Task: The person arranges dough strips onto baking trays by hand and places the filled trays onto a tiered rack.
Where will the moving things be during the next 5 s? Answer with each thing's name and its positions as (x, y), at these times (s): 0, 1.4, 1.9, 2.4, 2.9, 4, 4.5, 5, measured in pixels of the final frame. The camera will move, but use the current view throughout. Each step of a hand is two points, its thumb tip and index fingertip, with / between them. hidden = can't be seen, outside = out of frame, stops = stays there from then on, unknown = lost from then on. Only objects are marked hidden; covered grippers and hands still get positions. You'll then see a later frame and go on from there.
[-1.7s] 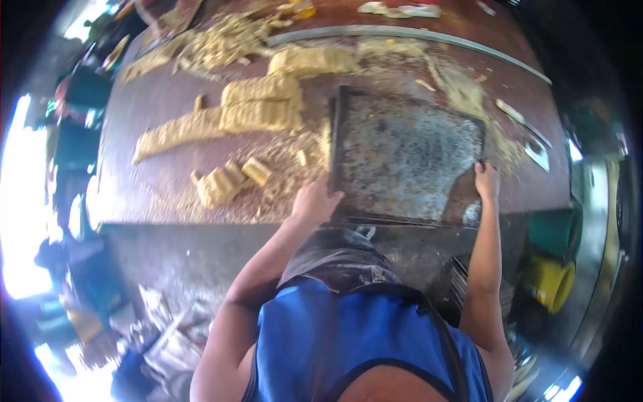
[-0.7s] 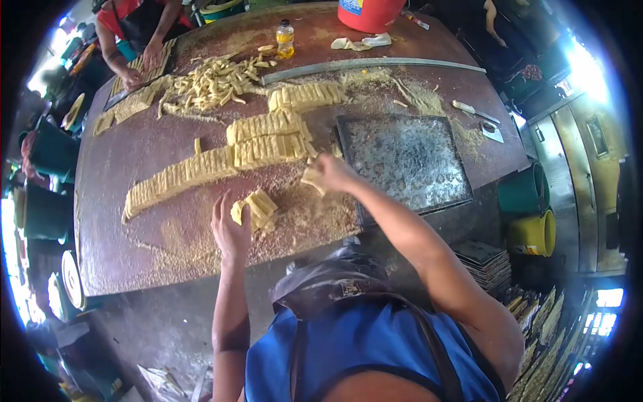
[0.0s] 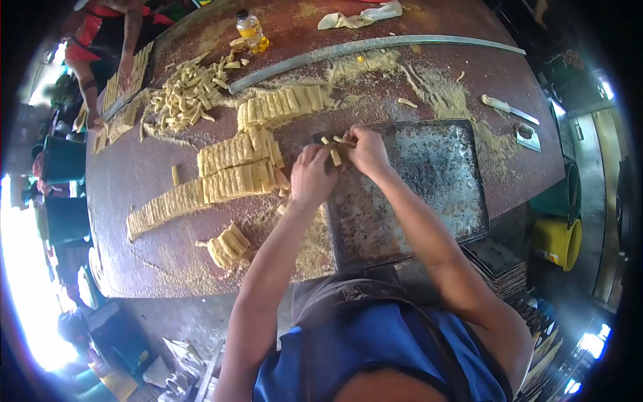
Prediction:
single yellow dough strip: hidden (295, 192) (352, 143) stops
bunch of yellow dough strips: hidden hidden hidden (230, 240) (247, 227) (372, 141) (384, 139) (391, 139)
left hand: (339, 167)/(331, 145) (250, 223)/(250, 210) (279, 213)/(276, 198) (231, 269)/(205, 240) (247, 260)/(221, 237) (368, 168)/(364, 146) (376, 161)/(374, 138) (387, 155)/(384, 134)
right hand: (343, 144)/(350, 137) (302, 202)/(305, 188) (353, 142)/(356, 137) (230, 240)/(240, 227) (239, 242)/(254, 233) (376, 140)/(385, 129) (392, 135)/(403, 128) (406, 136)/(412, 131)

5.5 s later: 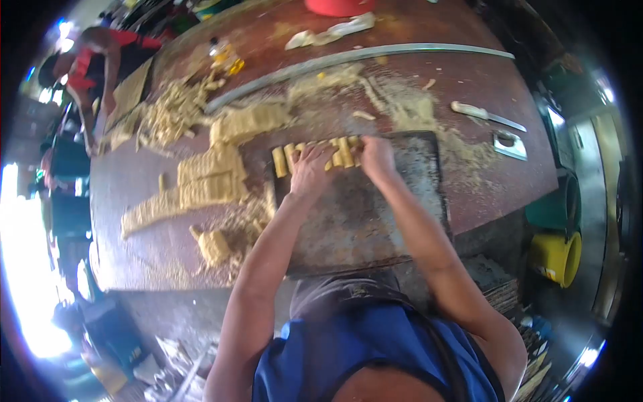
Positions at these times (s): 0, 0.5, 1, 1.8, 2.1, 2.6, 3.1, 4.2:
bunch of yellow dough strips: hidden (214, 245) (209, 234) (373, 145) (381, 144) (390, 144) (404, 145) (384, 148)
left hand: (337, 169)/(334, 148) (203, 250)/(197, 237) (210, 248)/(203, 236) (364, 169)/(362, 154) (370, 166)/(368, 148) (388, 162)/(387, 142) (407, 161)/(406, 140) (231, 207)/(225, 197)
right hand: (355, 148)/(358, 145) (221, 239)/(230, 238) (206, 235)/(223, 217) (376, 148)/(383, 136) (384, 145)/(390, 140) (398, 144)/(406, 141) (410, 143)/(420, 139) (309, 194)/(312, 184)

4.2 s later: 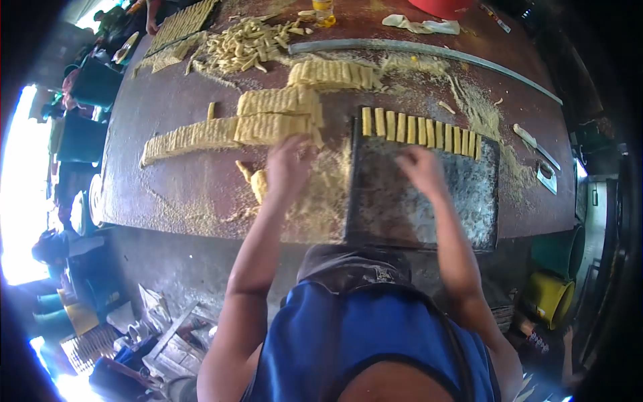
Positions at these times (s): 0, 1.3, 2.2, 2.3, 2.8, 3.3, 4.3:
bunch of yellow dough strips: hidden hidden hidden hidden (272, 185) (269, 178) (369, 150)
left hand: (312, 148)/(308, 136) (505, 159)/(499, 150) (399, 132)/(395, 115) (326, 140)/(319, 126) (256, 191)/(251, 175) (261, 189)/(257, 173) (332, 171)/(334, 153)
right hand: (398, 159)/(400, 152) (507, 159)/(508, 158) (473, 155)/(472, 153) (423, 155)/(424, 152) (288, 194)/(295, 181) (265, 190)/(280, 187) (362, 154)/(380, 143)

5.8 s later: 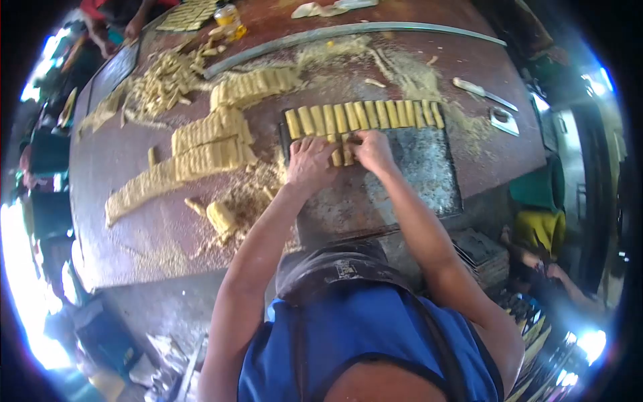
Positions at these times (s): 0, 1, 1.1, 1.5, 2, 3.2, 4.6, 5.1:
bunch of yellow dough strips: hidden (217, 204) (241, 197) (361, 135) (370, 144) (378, 144) stops
small bunch of yellow dough strips: hidden hidden hidden (221, 216) (221, 216) (221, 216) (318, 185) (412, 144)
left hand: (337, 169)/(332, 147) (214, 217)/(207, 201) (215, 216)/(209, 201) (272, 176)/(266, 163) (366, 166)/(364, 146) (344, 162)/(337, 138) (306, 189)/(305, 183) (389, 178)/(389, 170)
right hand: (347, 145)/(352, 140) (224, 211)/(231, 188) (236, 194)/(242, 188) (360, 144)/(365, 131) (371, 145)/(377, 138) (405, 135)/(406, 132) (313, 190)/(311, 189) (404, 149)/(407, 146)

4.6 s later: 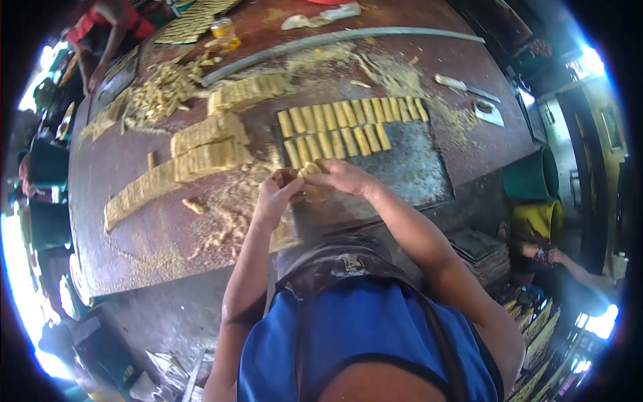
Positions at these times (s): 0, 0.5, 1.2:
small bunch of yellow dough strips: (310, 175) (399, 136) (404, 133)
left hand: (299, 180)/(299, 175) (379, 168)/(378, 160) (395, 148)/(397, 131)
right hand: (306, 179)/(304, 180) (391, 141)/(394, 139) (408, 122)/(411, 119)

